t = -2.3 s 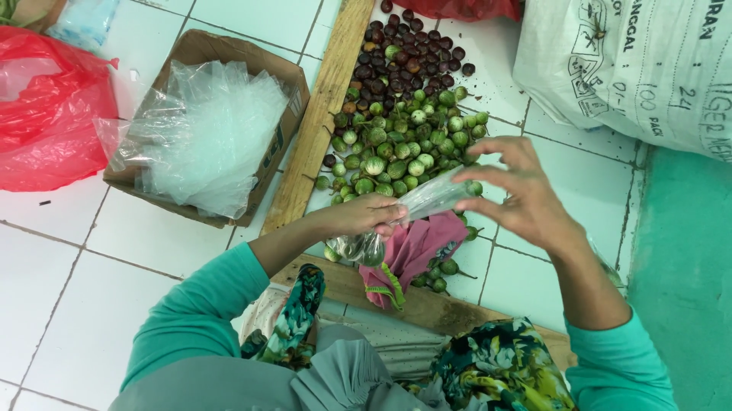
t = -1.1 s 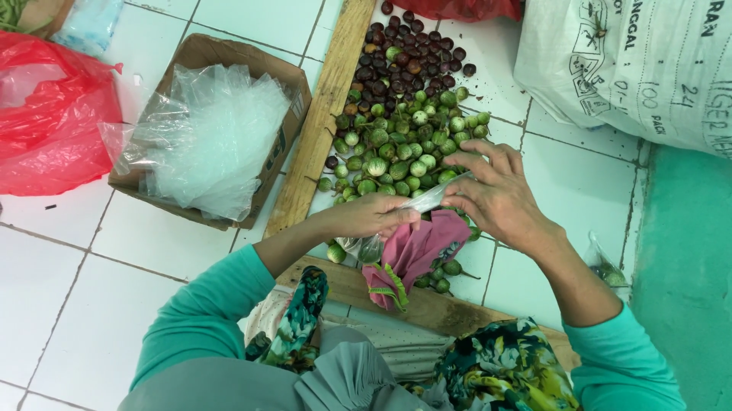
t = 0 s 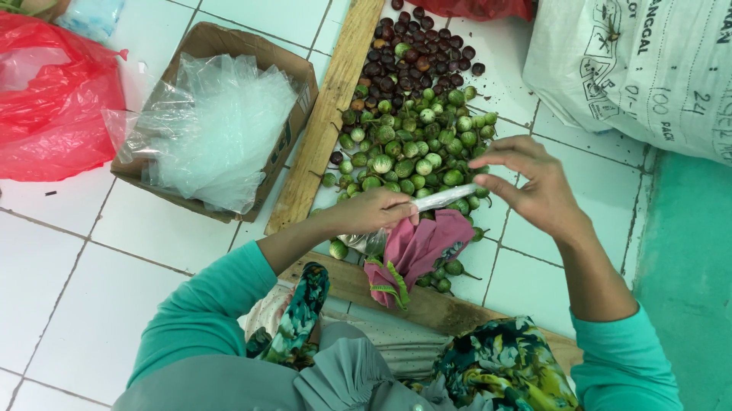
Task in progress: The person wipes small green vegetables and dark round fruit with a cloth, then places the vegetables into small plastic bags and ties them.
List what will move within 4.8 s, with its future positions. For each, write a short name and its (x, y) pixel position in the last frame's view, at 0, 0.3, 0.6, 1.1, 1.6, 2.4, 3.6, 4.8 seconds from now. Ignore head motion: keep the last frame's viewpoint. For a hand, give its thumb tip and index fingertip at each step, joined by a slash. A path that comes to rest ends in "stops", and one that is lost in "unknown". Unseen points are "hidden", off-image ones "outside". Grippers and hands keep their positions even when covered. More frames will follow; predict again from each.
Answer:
small clear bag of green eggplants: (368, 241) (365, 244) (341, 248) (347, 249) (347, 248) (346, 238) (365, 237) (381, 196)
left hand: (414, 210)/(399, 230) (414, 216)/(402, 228) (390, 215)/(385, 232) (407, 230)/(399, 242) (399, 218)/(393, 236) (385, 190)/(384, 212) (404, 205)/(397, 223) (408, 170)/(421, 167)
right hand: (477, 178)/(472, 165) (431, 209)/(429, 210) (492, 160)/(491, 154) (419, 222)/(423, 217) (428, 208)/(421, 189) (457, 188)/(444, 190) (415, 209)/(402, 194) (431, 173)/(429, 180)

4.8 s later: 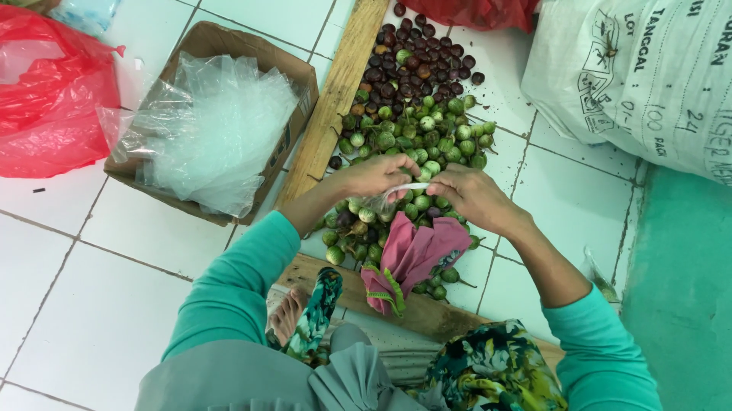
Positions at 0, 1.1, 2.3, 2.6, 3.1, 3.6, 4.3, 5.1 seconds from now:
small clear bag of green eggplants: (379, 203) (396, 190) (396, 187) (395, 187) (396, 190) (396, 187) (409, 188) (580, 284)
left hand: (407, 179)/(419, 176) (419, 164)/(414, 162) (403, 168)/(400, 169) (405, 172)/(403, 167) (404, 173)/(408, 168) (406, 170)/(408, 163) (407, 184)/(413, 169) (544, 285)/(560, 264)
right hand: (430, 183)/(427, 190) (419, 168)/(415, 163) (413, 170)/(417, 135) (406, 170)/(409, 136) (409, 171)/(407, 152) (405, 172)/(404, 148) (416, 172)/(411, 160) (583, 276)/(579, 271)

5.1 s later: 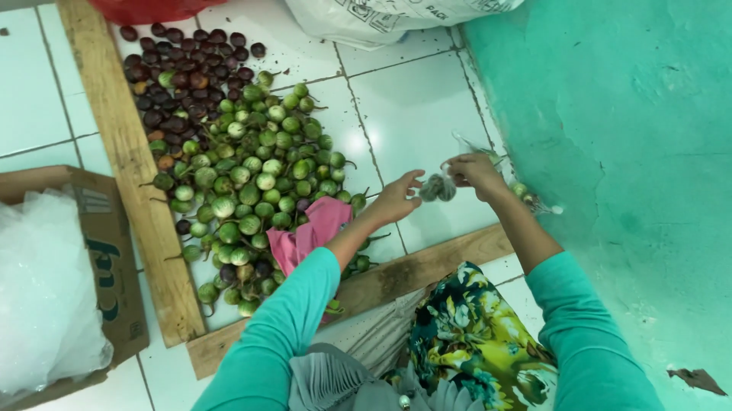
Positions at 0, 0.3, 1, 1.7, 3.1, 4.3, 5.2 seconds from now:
small clear bag of green eggplants: (437, 188) (488, 201) stops
knotted clear bag of eggplants: (489, 158) (489, 158) (501, 168) (496, 174) hidden (455, 191) (455, 191)
pink cloth: (309, 234) (309, 234) (309, 234) (309, 234) (309, 234) (311, 259) (289, 241)
small clear plastic bag: hidden hidden hidden hidden (62, 356) (98, 294) (98, 294)
left hand: (420, 204)/(424, 175) (472, 221)/(474, 198) (474, 224)/(477, 207) (459, 227)/(464, 214) (56, 323)/(46, 325) (232, 221)/(226, 215) (240, 207)/(215, 187)
right hand: (448, 170)/(446, 166) (505, 190)/(503, 189) (475, 153)/(473, 137) (516, 158)/(552, 144) (155, 307)/(151, 307) (304, 278)/(293, 281) (293, 225)/(283, 224)

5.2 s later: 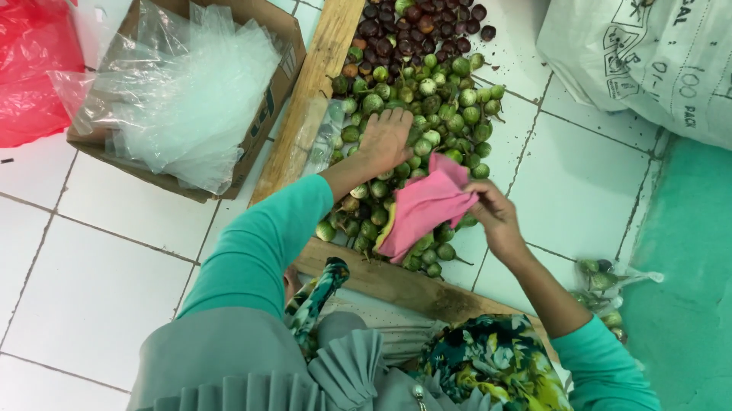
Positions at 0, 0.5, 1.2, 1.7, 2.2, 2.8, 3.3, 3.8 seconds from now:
pink cloth: (428, 205) (418, 144) (439, 145) (464, 145) (441, 175) (415, 160) (454, 166) (447, 179)
striped green eggplant: hidden hidden (398, 179) (412, 158) (418, 181) (412, 166) (406, 152) (380, 184)
left hand: (412, 150)/(407, 120) (432, 145)/(435, 140) (417, 172)/(431, 160) (412, 149)/(418, 143) (429, 161)/(436, 170) (417, 143)/(429, 152) (405, 139)/(417, 148) (385, 166)/(396, 170)
right hand: (471, 200)/(463, 194) (414, 169)/(419, 131) (456, 170)/(452, 137) (490, 140)/(478, 139) (443, 151)/(438, 151) (406, 182)/(418, 133) (483, 132)/(474, 137) (477, 139)/(467, 158)

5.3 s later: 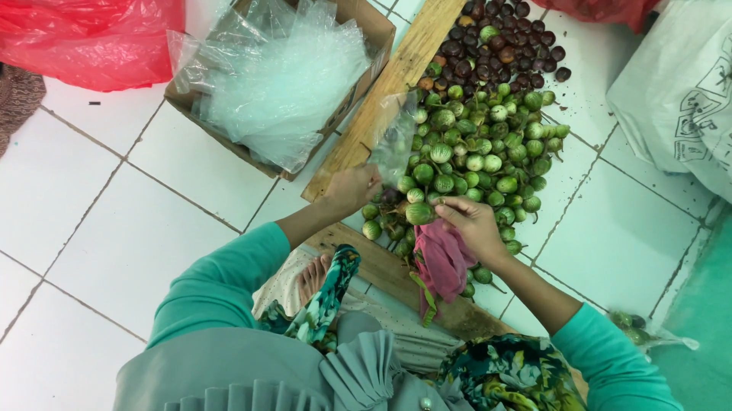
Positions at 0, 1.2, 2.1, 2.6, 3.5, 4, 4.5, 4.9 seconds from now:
pink cloth: (441, 258) (441, 258) (441, 258) (441, 258) (529, 242) (625, 268) (616, 267) (579, 257)
small clear plastic bag: (391, 143) (435, 176) (434, 149) (412, 145) (457, 148) (430, 147) stops
striped green eggplant: (420, 212) (461, 183) (438, 150) hidden hidden hidden hidden hidden
striped green eggplant: hidden hidden hidden hidden hidden hidden (473, 253) (465, 218)
left hand: (379, 186)/(372, 183) (432, 163)/(436, 158) (428, 135)/(432, 131) (411, 120)/(416, 124) (449, 151)/(447, 148) (459, 251)/(473, 256) (458, 263)/(480, 261) (467, 221)/(477, 195)
right hand: (439, 205)/(435, 196) (486, 186)/(485, 167) (456, 155)/(448, 123) (479, 163)/(479, 145) (545, 247)/(536, 228) (675, 286)/(667, 248) (658, 284)/(649, 248) (613, 262)/(602, 233)

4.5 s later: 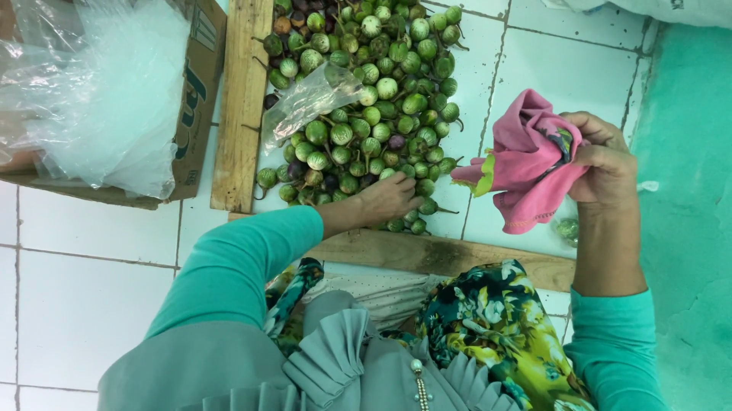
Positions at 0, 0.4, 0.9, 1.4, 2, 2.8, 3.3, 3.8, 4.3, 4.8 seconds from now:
pink cloth: (528, 160) (486, 165) (360, 181) (390, 165) (380, 183) (392, 174) (383, 184) (381, 188) (359, 177) (359, 177)
striped green eggplant: (408, 191) (361, 170) (360, 166) (358, 161) (355, 166) (356, 152) (356, 169) (302, 146) (370, 102) (355, 76)
left hand: (398, 207)/(418, 196) (362, 175)/(367, 139) (364, 157)/(378, 149) (347, 148)/(363, 135) (344, 152)/(353, 153) (365, 169)/(355, 132) (364, 187)/(360, 145) (310, 164)/(308, 127) (353, 104)/(360, 73) (331, 94)/(329, 91)
right hand: (575, 161)/(556, 125) (523, 156)/(503, 128) (359, 200)/(340, 143) (389, 141)/(395, 130) (373, 175)/(373, 146) (401, 135)/(401, 130) (389, 150)/(387, 137) (378, 165)/(384, 141) (403, 77)/(396, 89) (382, 54)/(374, 57)

